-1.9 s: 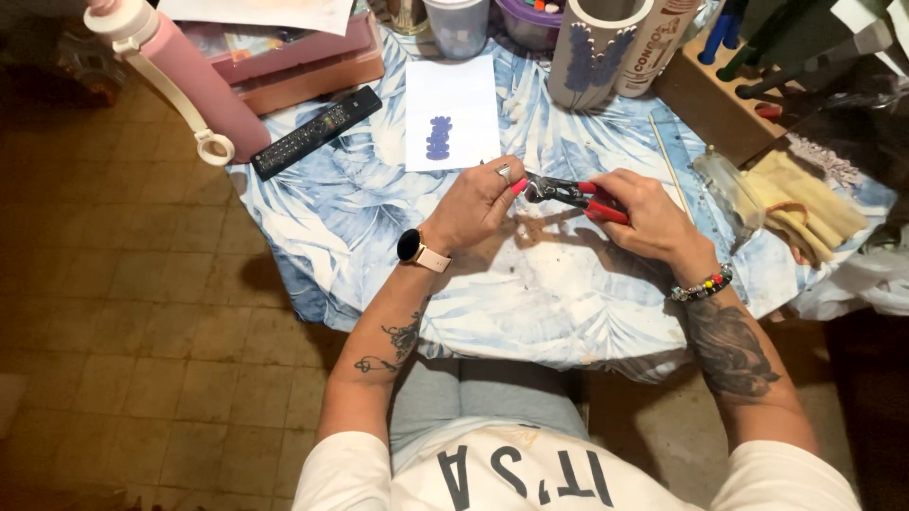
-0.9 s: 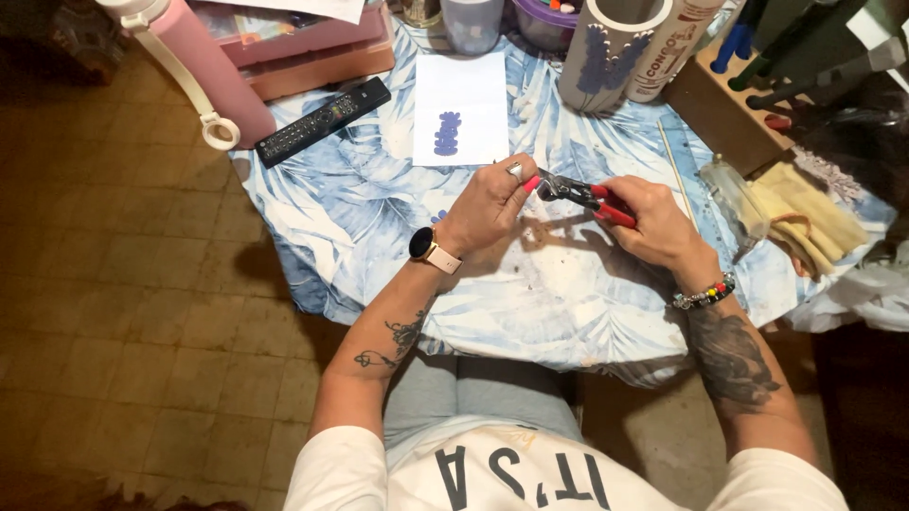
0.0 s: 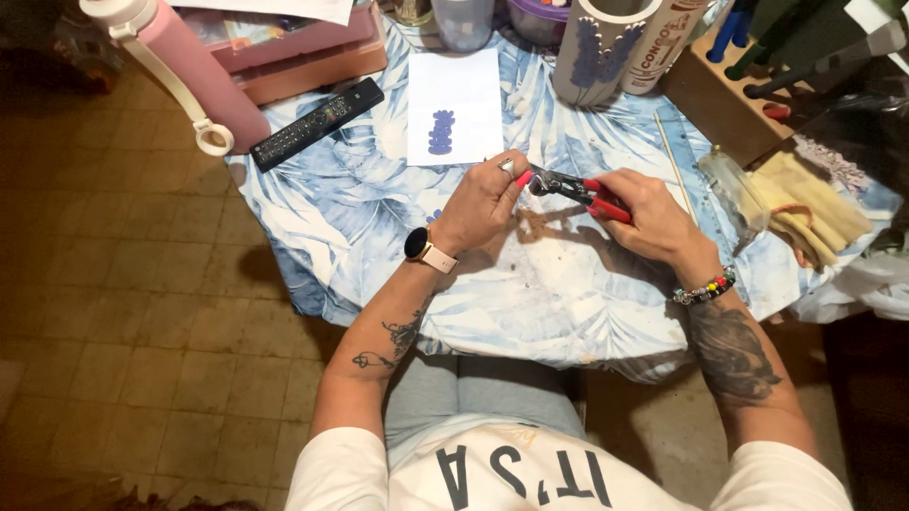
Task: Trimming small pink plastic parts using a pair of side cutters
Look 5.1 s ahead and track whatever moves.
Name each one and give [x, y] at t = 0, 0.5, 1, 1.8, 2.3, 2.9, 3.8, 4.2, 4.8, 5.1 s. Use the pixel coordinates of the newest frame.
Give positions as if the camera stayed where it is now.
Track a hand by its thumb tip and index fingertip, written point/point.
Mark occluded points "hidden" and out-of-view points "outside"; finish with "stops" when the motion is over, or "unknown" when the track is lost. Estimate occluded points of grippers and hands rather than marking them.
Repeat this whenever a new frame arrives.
red-handled cutters: [578, 192] [579, 192] [581, 180] [580, 180] [616, 166] [604, 182] [581, 201] [633, 163] [649, 239] [651, 230]
small blue piece: hidden hidden hidden [509, 154] [553, 172] [581, 192] hidden hidden hidden hidden
left hand: [526, 175]/[523, 188] [526, 175]/[523, 191] [517, 168]/[520, 185] [487, 158]/[513, 171] [531, 174]/[565, 191] [570, 190]/[571, 228] [566, 196]/[562, 228] [512, 178]/[521, 175] [408, 214]/[391, 205] [411, 206]/[400, 196]
right hand: [597, 219]/[590, 187] [599, 218]/[592, 189] [599, 211]/[594, 182] [601, 212]/[596, 179] [571, 206]/[589, 176] [584, 194]/[604, 180] [572, 210]/[581, 189] [606, 174]/[599, 171] [601, 260]/[601, 249] [600, 259]/[603, 253]

